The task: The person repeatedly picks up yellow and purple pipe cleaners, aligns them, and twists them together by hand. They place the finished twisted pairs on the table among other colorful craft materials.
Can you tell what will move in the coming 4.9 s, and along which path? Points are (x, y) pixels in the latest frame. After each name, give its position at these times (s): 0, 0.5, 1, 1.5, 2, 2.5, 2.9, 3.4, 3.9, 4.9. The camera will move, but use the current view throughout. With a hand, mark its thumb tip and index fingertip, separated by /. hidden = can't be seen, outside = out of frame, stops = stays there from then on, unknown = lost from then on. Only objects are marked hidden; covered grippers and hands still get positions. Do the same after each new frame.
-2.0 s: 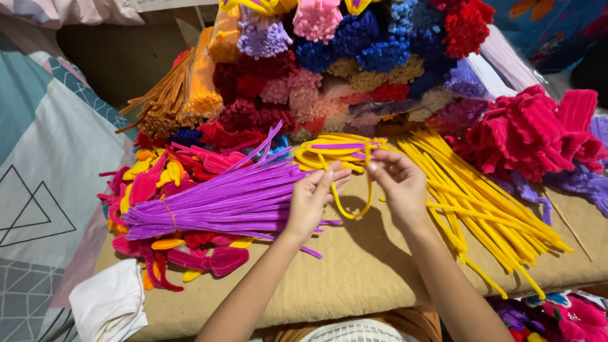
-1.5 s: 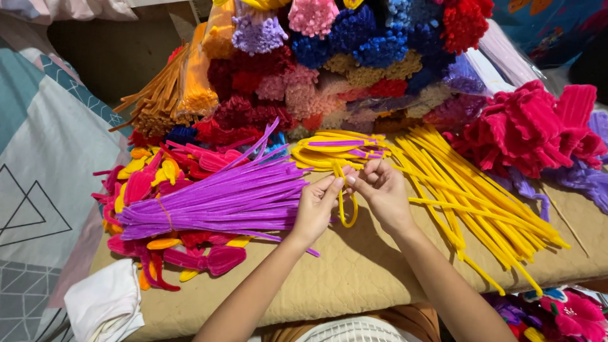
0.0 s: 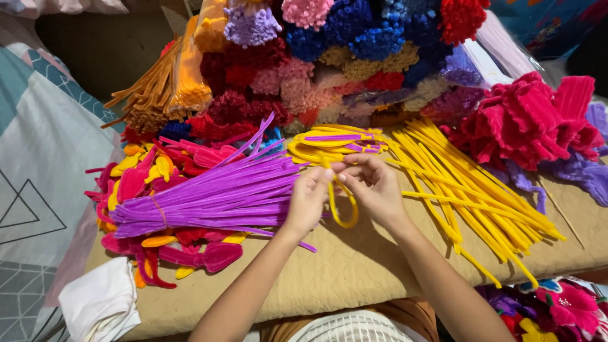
yellow pipe cleaner: (340, 199) (284, 171) (286, 171) (354, 208) stops
yellow pipe cleaner: hidden hidden hidden (459, 184) (381, 134) (287, 166) (319, 143) (333, 155) (335, 200) (290, 167)
left hand: (332, 170)/(342, 165) (272, 151)/(282, 138) (274, 154)/(282, 140) (319, 169)/(311, 148) (331, 173)/(335, 158) (245, 146)/(253, 130) (242, 145)/(247, 131) (261, 146)/(267, 137) (334, 172)/(335, 167) (269, 153)/(277, 146)
right hand: (333, 177)/(340, 157) (326, 189)/(328, 171) (333, 189)/(329, 188) (461, 194)/(462, 189) (404, 159)/(402, 151) (342, 183)/(341, 182) (385, 139)/(388, 146) (390, 138)/(396, 144) (336, 177)/(339, 167) (324, 186)/(327, 173)

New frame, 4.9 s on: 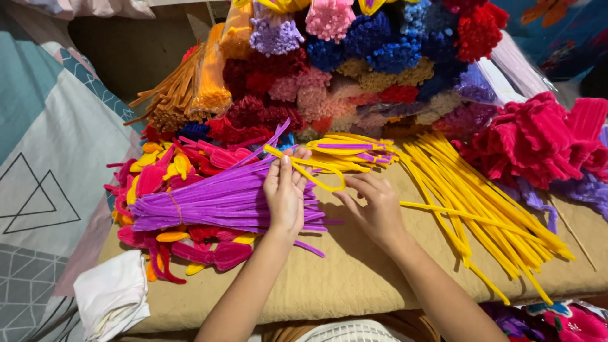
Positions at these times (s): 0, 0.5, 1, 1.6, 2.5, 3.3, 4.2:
yellow pipe cleaner: (307, 171) (341, 181) (362, 202) stops
yellow pipe cleaner: (485, 219) (485, 219) (475, 203) (307, 175) (344, 148) (349, 200) (303, 171)
left hand: (286, 157)/(292, 150) (321, 172)/(317, 163) (335, 175)/(340, 167) (283, 153)/(296, 134) (269, 151)/(277, 132) (342, 178)/(348, 171) (283, 159)/(292, 147)
right hand: (337, 191)/(341, 179) (368, 211)/(372, 203) (470, 200)/(471, 196) (337, 195)/(331, 196) (409, 144)/(415, 153) (345, 186)/(355, 170) (329, 198)/(335, 181)

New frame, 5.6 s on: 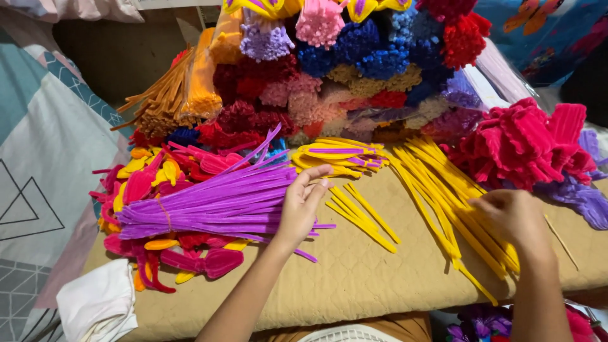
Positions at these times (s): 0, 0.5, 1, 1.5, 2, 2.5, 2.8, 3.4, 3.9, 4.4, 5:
yellow pipe cleaner: (470, 198) (350, 174) (304, 177) (302, 166) (343, 155) (345, 208) (343, 210) (314, 188) (295, 178) (295, 174) (305, 175)
left hand: (325, 181)/(329, 167) (333, 180)/(341, 171) (280, 158)/(285, 141) (237, 152)/(240, 134) (269, 158)/(275, 140) (335, 180)/(339, 170) (342, 184)/(347, 174) (302, 171)/(310, 160) (275, 164)/(281, 151) (281, 159)/(288, 145) (306, 156)/(309, 164)
right hand: (471, 201)/(476, 208) (388, 197)/(377, 190) (331, 196)/(330, 187) (361, 185)/(363, 178) (414, 150)/(408, 145) (352, 179)/(359, 169) (339, 193)/(343, 176) (324, 212)/(331, 189) (323, 204)/(329, 189) (323, 206)/(322, 204) (334, 207)/(334, 209)

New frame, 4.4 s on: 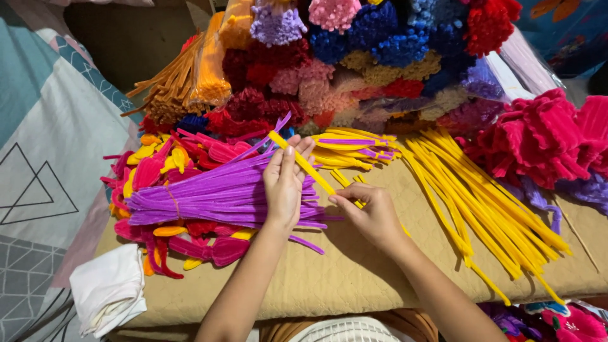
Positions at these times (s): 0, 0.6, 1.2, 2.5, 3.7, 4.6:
yellow pipe cleaner: (304, 165) (314, 167) (362, 205) (376, 216) stops
purple pipe cleaner: hidden hidden hidden (383, 114) (375, 132) (358, 184)
left hand: (290, 150)/(297, 136) (315, 148)/(319, 156) (206, 133)/(217, 118) (331, 124)/(333, 109) (296, 124)/(304, 107) (360, 152)/(372, 157)
right hand: (332, 199)/(331, 197) (343, 200)/(343, 202) (356, 208)/(358, 203) (388, 176)/(384, 171) (438, 126)/(437, 130) (359, 171)/(356, 161)

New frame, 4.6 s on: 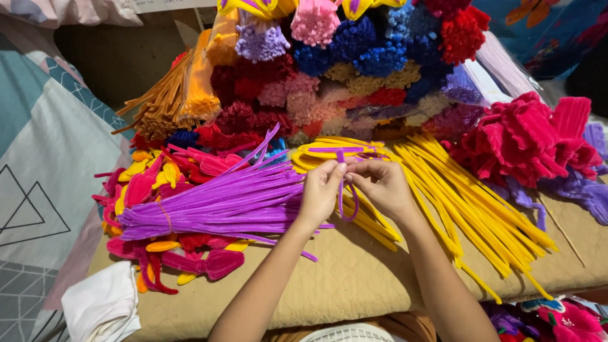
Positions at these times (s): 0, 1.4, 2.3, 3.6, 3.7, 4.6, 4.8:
yellow pipe cleaner: (379, 217) (369, 210) (313, 134) (339, 166) (338, 165) (350, 151) (341, 150)
purple pipe cleaner: (346, 192) (323, 172) (344, 206) (293, 148) (294, 148) (316, 134) (304, 142)
left hand: (346, 160)/(358, 164) (311, 153)/(280, 129) (342, 154)/(346, 164) (293, 142)/(268, 117) (297, 142)/(272, 118) (317, 150)/(303, 136) (344, 162)/(336, 163)
right hand: (347, 179)/(343, 170) (363, 215)/(375, 212) (346, 178)/(347, 172) (343, 177)/(345, 179) (340, 179)/(343, 181) (355, 165)/(352, 168) (347, 170)/(346, 173)

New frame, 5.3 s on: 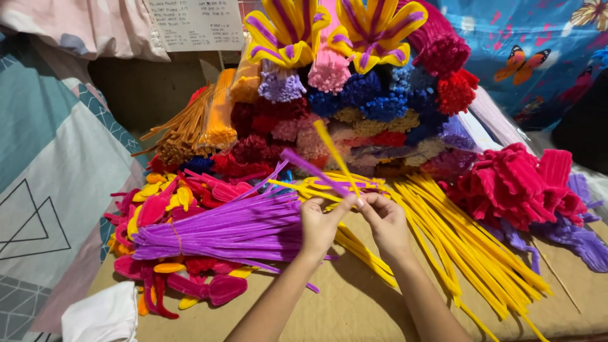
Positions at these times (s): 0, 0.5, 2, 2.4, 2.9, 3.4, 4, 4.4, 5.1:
yellow pipe cleaner: (348, 179) (352, 172) (357, 181) (345, 169) (327, 167) (244, 154) (297, 161) (314, 171) (338, 161)
yellow pipe cleaner: (368, 253) (368, 253) (380, 195) (353, 172) (355, 170) (361, 181) (352, 190) (346, 188) (356, 173)
purple pipe cleaner: (318, 174) (350, 167) (359, 179) (344, 168) (326, 165) (243, 153) (297, 159) (313, 168) (328, 162)
left hand: (360, 197)/(354, 195) (355, 207)/(355, 207) (371, 220)/(363, 226) (363, 205)/(358, 214) (355, 193)/(354, 200) (280, 162)/(282, 174) (333, 180)/(333, 189) (345, 192)/(344, 201) (369, 203)/(364, 205)
right hand: (353, 199)/(351, 200) (354, 214)/(353, 213) (377, 202)/(377, 200) (368, 202)/(371, 196) (358, 199)/(358, 198) (366, 199)/(366, 201) (354, 201)/(353, 203) (348, 203)/(348, 203) (357, 202)/(357, 203)

